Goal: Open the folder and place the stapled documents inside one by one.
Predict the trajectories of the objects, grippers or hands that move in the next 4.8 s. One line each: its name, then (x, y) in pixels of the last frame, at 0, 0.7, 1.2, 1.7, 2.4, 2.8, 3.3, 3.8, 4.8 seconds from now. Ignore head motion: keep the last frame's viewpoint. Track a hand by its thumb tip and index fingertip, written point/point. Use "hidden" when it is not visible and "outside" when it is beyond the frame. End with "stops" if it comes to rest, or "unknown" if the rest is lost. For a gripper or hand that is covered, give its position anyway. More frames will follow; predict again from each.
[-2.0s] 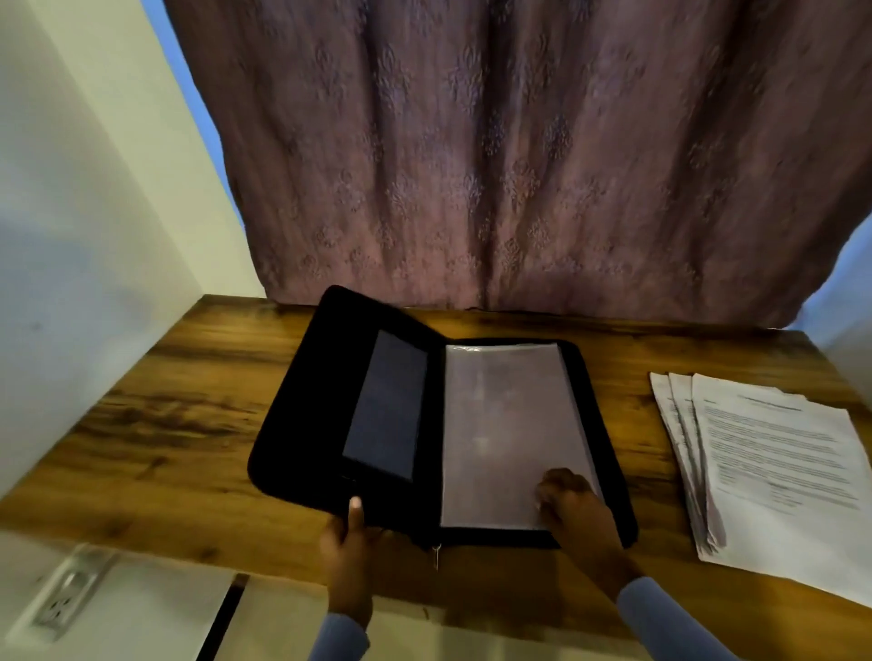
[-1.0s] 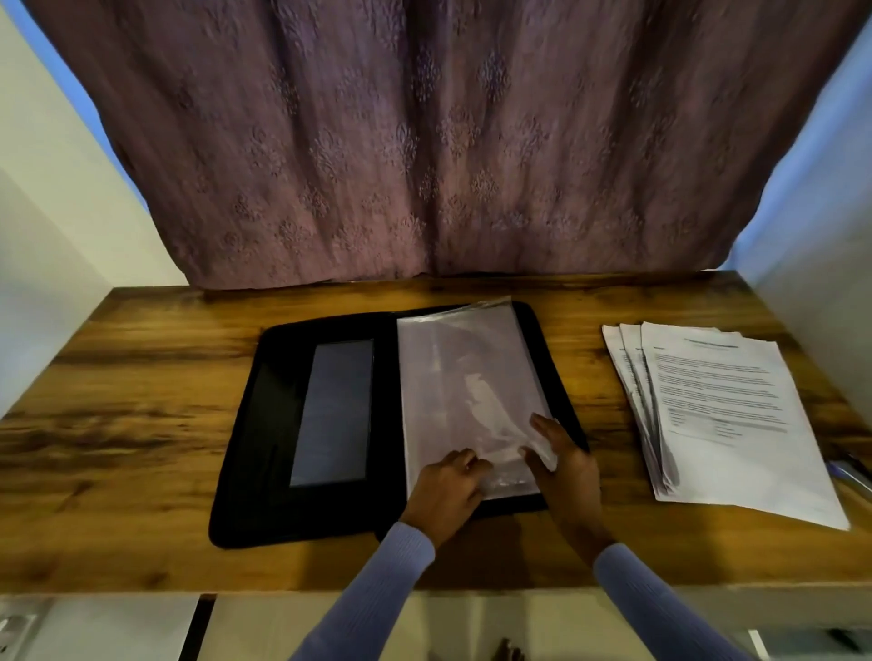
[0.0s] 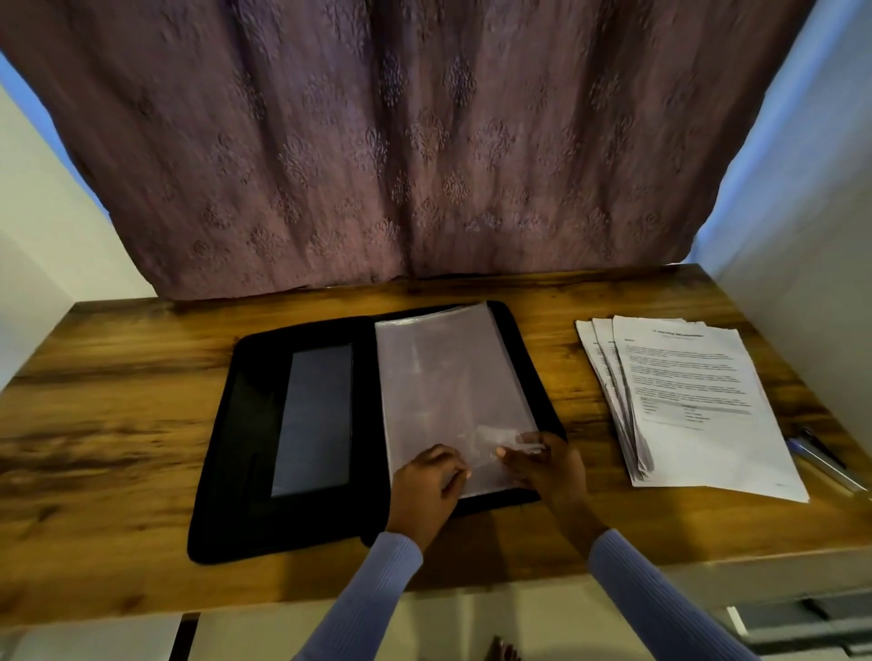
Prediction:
black zip folder with clear sleeves: (375, 427) (378, 418) (371, 424) (374, 427) (375, 411) (380, 405) (400, 397) stops
left hand: (466, 473)/(466, 474) (425, 443)/(376, 430) (359, 436)/(313, 427) (360, 442)/(299, 429) (353, 403)/(332, 373) (347, 467)/(299, 474) (390, 503)/(375, 467) (380, 486)/(373, 472) (364, 475)/(367, 477)
right hand: (497, 449)/(515, 441) (520, 393)/(515, 373) (495, 395)/(491, 396) (521, 407)/(510, 399) (464, 527)/(446, 529) (458, 381)/(458, 385) (441, 430)/(438, 429) (413, 457)/(398, 458) (400, 468)/(407, 465)

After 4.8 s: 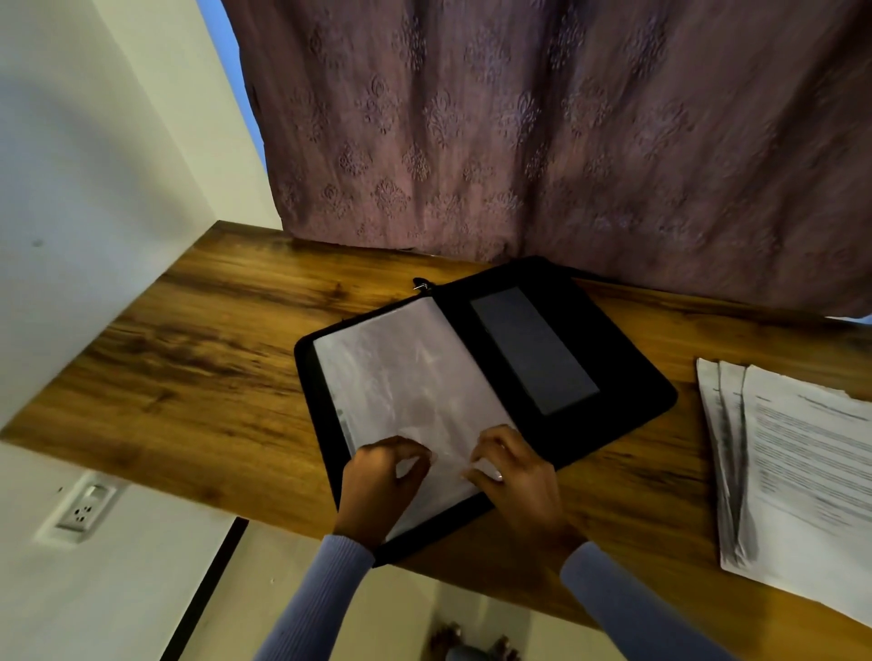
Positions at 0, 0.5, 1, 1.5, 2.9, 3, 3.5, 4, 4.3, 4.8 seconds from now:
stapled printed document: (815, 484) (815, 484) (815, 484) (846, 498) (582, 450) (555, 460) (573, 568) (575, 596) (562, 596) (524, 596)
left hand: (430, 458)/(431, 460) (436, 478)/(440, 445) (698, 456)/(693, 451) (779, 441)/(766, 418) (539, 401)/(550, 422) (507, 440)/(514, 442) (436, 514)/(429, 504) (419, 503)/(421, 509) (407, 493)/(417, 481) (404, 491)/(429, 450)
right hand: (466, 462)/(472, 461) (481, 502)/(478, 493) (744, 487)/(747, 477) (781, 527)/(785, 505) (556, 420)/(558, 413) (553, 424)/(550, 404) (555, 534)/(570, 539) (562, 586)/(563, 556) (556, 593)/(553, 560) (498, 599)/(502, 551)

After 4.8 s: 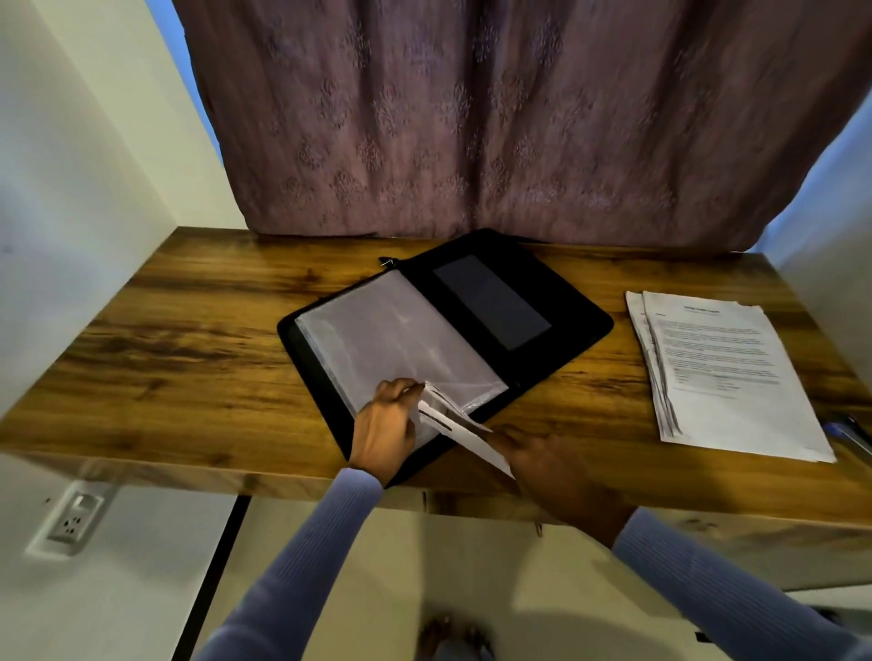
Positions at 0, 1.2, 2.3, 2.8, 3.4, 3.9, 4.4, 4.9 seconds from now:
stapled printed document: (511, 463) (519, 474) (513, 486) (514, 490) (509, 492) (493, 482) (481, 486) (487, 488)
left hand: (401, 414)/(418, 379) (426, 438)/(429, 399) (396, 422)/(394, 419) (391, 458)/(396, 441) (389, 464)/(392, 457) (388, 437)/(386, 442) (392, 465)/(393, 457) (391, 454)/(391, 446)
right hand: (491, 467)/(489, 442) (509, 410)/(490, 380) (516, 416)/(513, 385) (523, 423)/(511, 398) (434, 474)/(463, 458) (407, 498)/(401, 465) (556, 501)/(567, 482) (559, 549)/(564, 538)

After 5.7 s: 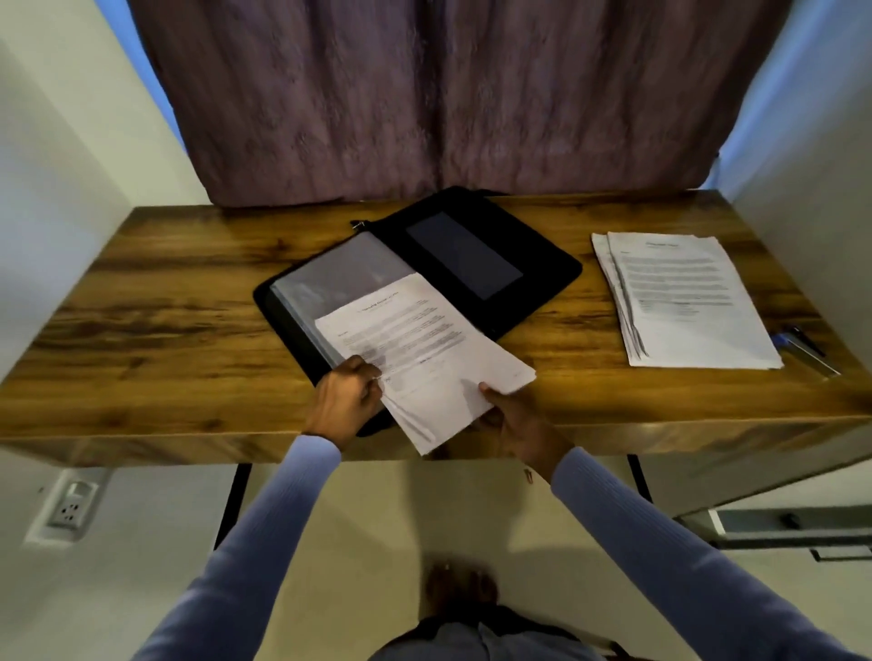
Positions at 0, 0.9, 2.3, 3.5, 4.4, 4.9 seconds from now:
stapled printed document: (420, 354) (380, 306) (372, 296) (464, 249) stops
stapled printed document: (685, 297) (685, 297) (685, 297) (685, 297) (702, 296) (602, 279)
left hand: (371, 386)/(373, 381) (380, 374)/(384, 381) (391, 354)/(393, 350) (546, 300)/(547, 298) (657, 256)/(653, 244) (554, 253)/(551, 241)
right hand: (477, 387)/(486, 380) (419, 357)/(425, 350) (395, 386)/(395, 327) (601, 295)/(599, 291) (676, 294)/(677, 276) (640, 255)/(633, 240)

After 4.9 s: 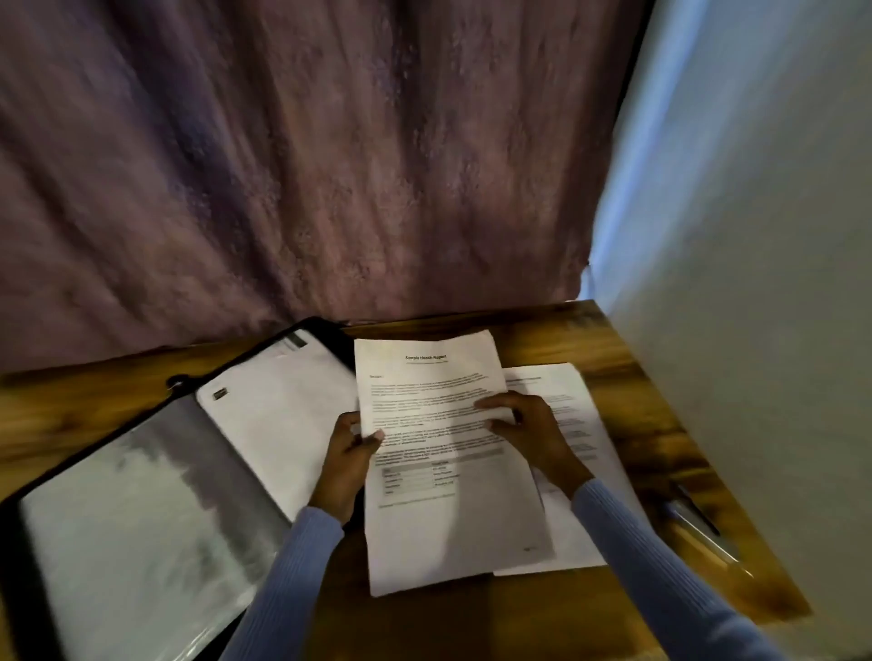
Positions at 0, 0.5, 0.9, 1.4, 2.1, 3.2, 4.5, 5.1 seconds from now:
stapled printed document: (447, 461) (341, 538) (271, 629) outside outside outside outside outside
left hand: (384, 433)/(379, 418) (251, 526)/(277, 508) outside (104, 651)/(122, 635) outside/(142, 579) outside/(170, 624) outside outside
right hand: (488, 426)/(481, 406) (302, 488)/(301, 476) (249, 590)/(236, 566) (272, 633)/(278, 598) outside/(204, 649) (287, 571)/(261, 547) outside outside

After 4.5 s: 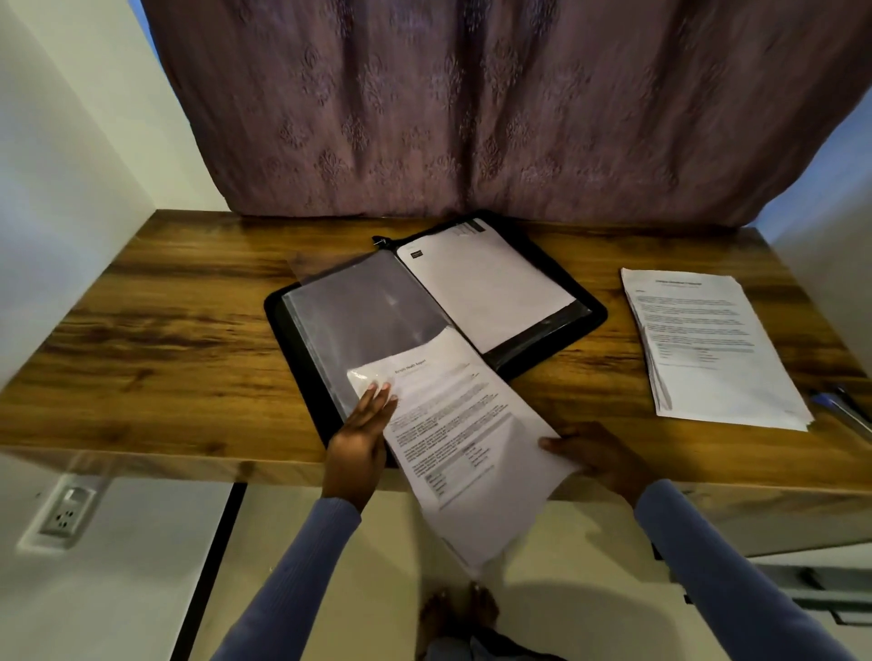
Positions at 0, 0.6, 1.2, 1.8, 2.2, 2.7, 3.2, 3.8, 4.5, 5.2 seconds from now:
stapled printed document: (461, 436) (438, 407) (408, 361) (387, 338) (379, 322) (379, 322) (383, 299) (484, 275) stops
left hand: (389, 415)/(391, 396) (376, 421)/(388, 401) (358, 421)/(362, 413) (363, 422)/(368, 413) (368, 416)/(373, 417) (369, 419)/(374, 420) (411, 350)/(414, 347) (495, 324)/(486, 302) (565, 328)/(562, 315) (678, 327)/(665, 318)
right hand: (537, 443)/(538, 441) (484, 468)/(488, 449) (447, 421)/(445, 420) (424, 394)/(430, 395) (409, 372)/(407, 377) (405, 385)/(404, 386) (406, 363)/(407, 329) (565, 292)/(572, 300) (624, 322)/(622, 328) (706, 357)/(717, 340)

